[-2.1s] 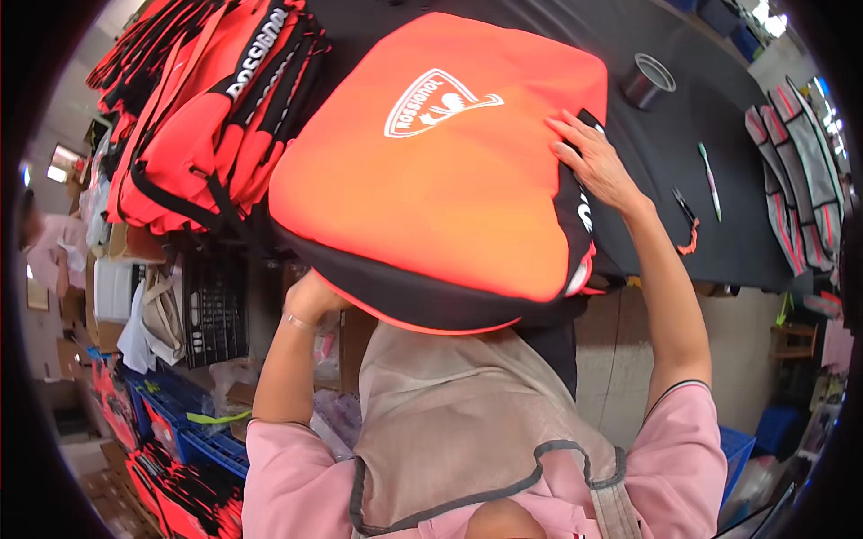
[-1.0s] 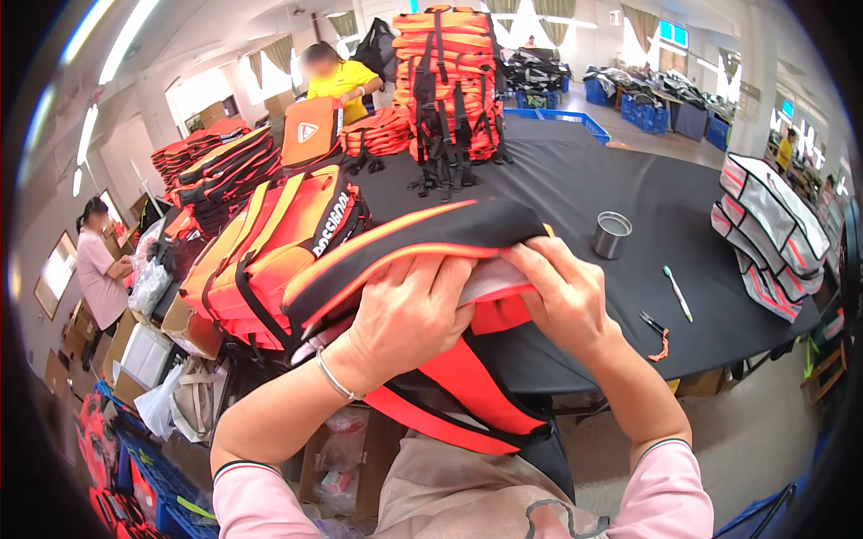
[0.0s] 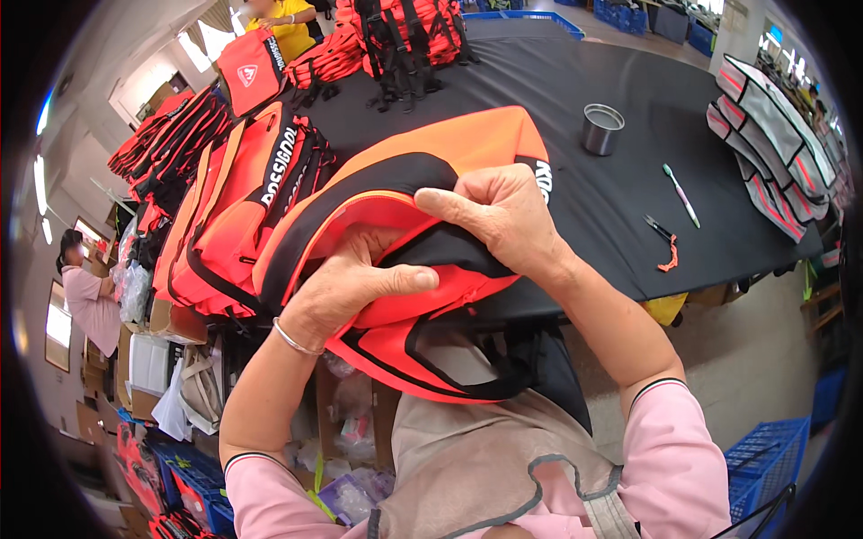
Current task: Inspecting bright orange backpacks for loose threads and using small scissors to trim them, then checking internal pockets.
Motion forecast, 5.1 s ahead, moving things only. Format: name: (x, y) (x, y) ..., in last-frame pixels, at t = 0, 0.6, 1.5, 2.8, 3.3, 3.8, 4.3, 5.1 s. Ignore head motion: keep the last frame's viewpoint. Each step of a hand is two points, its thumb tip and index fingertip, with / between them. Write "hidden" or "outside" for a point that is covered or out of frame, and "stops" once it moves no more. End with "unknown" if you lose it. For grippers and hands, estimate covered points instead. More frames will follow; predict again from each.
bright orange and black backpack: (405, 243) (407, 232) (386, 192) (451, 214) (436, 219) (421, 204) (411, 234) (410, 181)
left hand: (443, 285)/(447, 227) (373, 292)/(357, 245) (374, 209)/(374, 173) (422, 266)/(447, 265) (425, 266)/(437, 243) (390, 215)/(406, 195) (400, 253)/(408, 236) (224, 186)/(263, 168)
right hand: (421, 197)/(473, 233) (497, 119)/(509, 163) (430, 178)/(483, 155) (413, 216)/(399, 192) (429, 183)/(420, 157) (424, 166)/(432, 160) (448, 320)/(429, 291) (582, 193)/(586, 127)

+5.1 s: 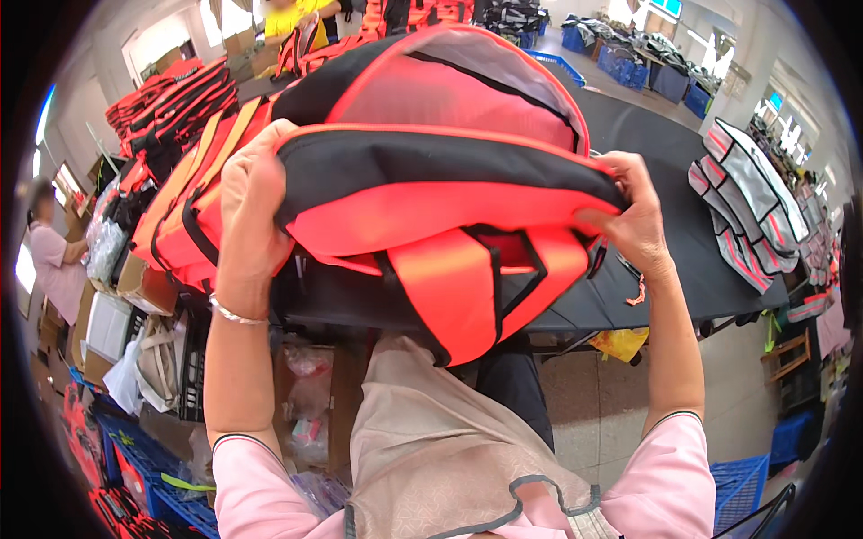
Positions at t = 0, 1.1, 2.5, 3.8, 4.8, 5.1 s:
bright orange and black backpack: (438, 182) (444, 312) (455, 316) (444, 320) (440, 313) (438, 315)
small black thread scissors: hidden (635, 267) (629, 273) (518, 206) stops
left hand: (274, 138)/(311, 135) (378, 260)/(375, 247) (469, 218)/(458, 198) (474, 255)/(480, 241) (458, 283)/(455, 262) (455, 259)/(448, 244)
right hand: (573, 222)/(586, 167) (503, 237)/(502, 215) (629, 281)/(636, 269) (502, 230)/(517, 213) stops

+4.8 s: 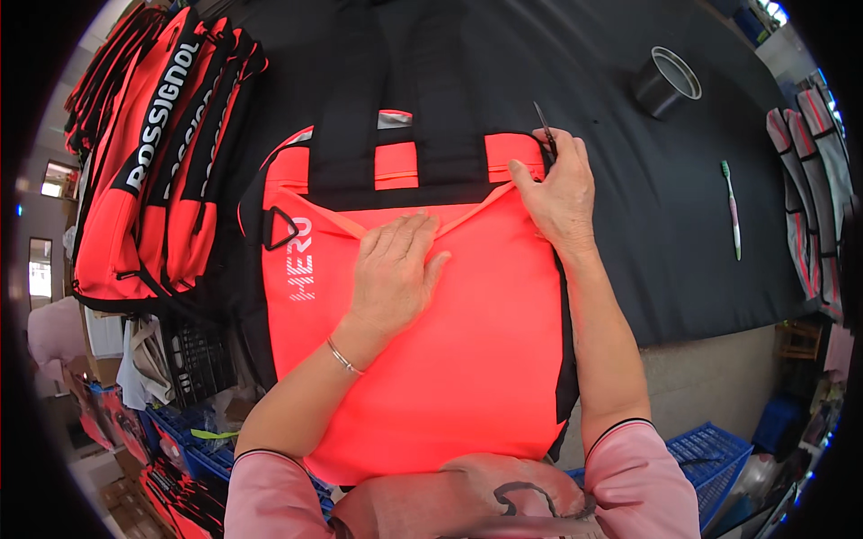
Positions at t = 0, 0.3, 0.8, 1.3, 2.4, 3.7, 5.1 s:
small black thread scissors: (546, 132) (547, 136) (537, 134) (436, 177) (542, 134) stops
left hand: (440, 253)/(433, 220) (434, 214)/(422, 190) (428, 179)/(419, 182) (409, 177)/(406, 184) (518, 252)/(501, 225) (466, 179)/(456, 186) (472, 190)/(462, 193)
right hand: (519, 162)/(542, 136) (520, 163)/(543, 137) (508, 161)/(539, 127) (449, 182)/(456, 167) (528, 182)/(544, 135) (521, 188)/(538, 136) (517, 185)/(538, 135)

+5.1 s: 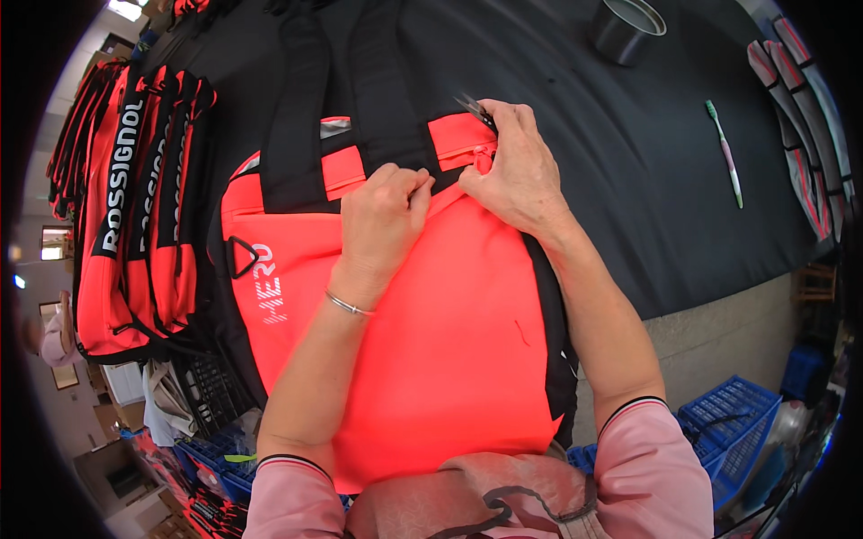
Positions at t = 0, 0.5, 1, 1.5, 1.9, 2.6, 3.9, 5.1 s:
bright orange and black backpack: (398, 303) (399, 304) (395, 303) (395, 300) (384, 305) (377, 300) (365, 302) (360, 307)
small black thread scissors: (481, 113) (480, 114) (475, 109) (478, 112) (470, 125) (453, 121) (381, 154) (332, 142)
left hand: (426, 180)/(417, 186) (390, 177)/(385, 182) (433, 168)/(422, 169) (415, 207)/(409, 196) (435, 228)/(437, 209) (403, 213)/(395, 185) (276, 233)/(272, 230) (293, 221)/(290, 224)
right hand: (475, 166)/(488, 107) (475, 167)/(486, 109) (471, 167)/(485, 109) (471, 165)/(484, 107) (471, 135)/(469, 98) (458, 124)/(468, 107) (383, 148)/(375, 123) (329, 162)/(327, 129)

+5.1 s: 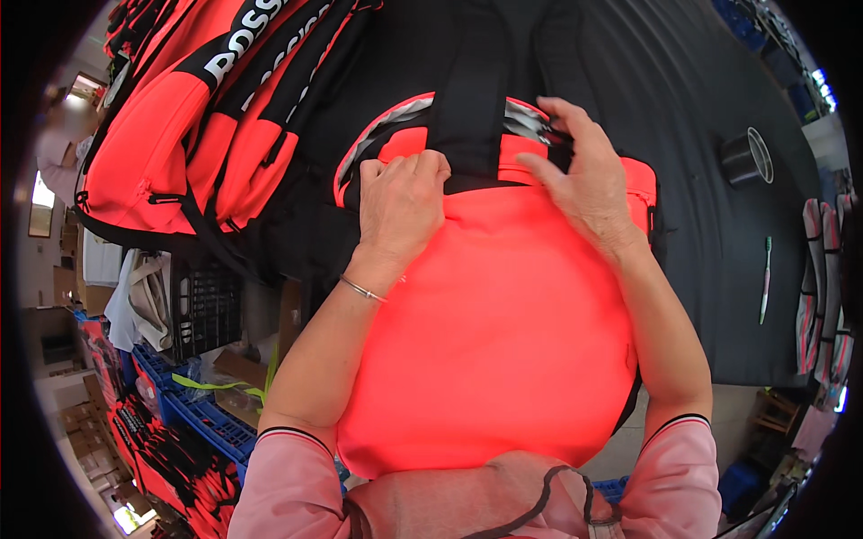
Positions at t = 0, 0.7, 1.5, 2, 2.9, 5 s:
small black thread scissors: (550, 129) (468, 170) (547, 145) (541, 147) (534, 147) (448, 173)
left hand: (444, 174)/(440, 175) (438, 171)/(435, 169) (444, 231)/(430, 234) (419, 177)/(409, 176) stops
right hand: (534, 144)/(552, 115) (463, 178)/(486, 168) (529, 143)/(543, 139) (530, 150)/(540, 141) (531, 155)/(536, 143) (442, 176)/(468, 169)

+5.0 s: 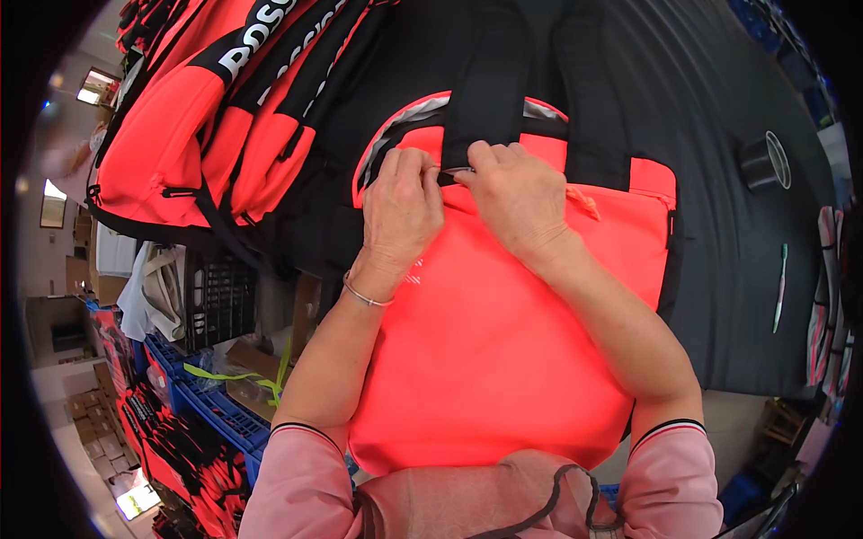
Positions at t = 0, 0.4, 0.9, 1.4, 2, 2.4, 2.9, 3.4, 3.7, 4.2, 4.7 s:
small black thread scissors: (465, 171) (550, 136) (538, 151) (557, 148) (557, 145) (509, 129) (482, 140) (490, 142) (486, 139) (492, 138) (577, 96)
left hand: (431, 171)/(426, 171) (470, 263)/(466, 261) (437, 177)/(425, 175) (453, 213)/(442, 209) (439, 149)/(429, 148) (451, 142)/(455, 155) (452, 141)/(461, 156) (451, 141)/(463, 154) (453, 140)/(463, 157) (454, 139)/(463, 154) (510, 242)/(502, 180)
right hand: (460, 175)/(486, 168) (532, 133)/(555, 129) (537, 161)/(546, 145) (541, 145)/(552, 145) (538, 144)/(552, 145) (509, 142)/(528, 128) (495, 146)/(505, 132) (500, 147)/(511, 133) (496, 146)/(509, 134) (498, 144)/(515, 136) (559, 91)/(582, 88)

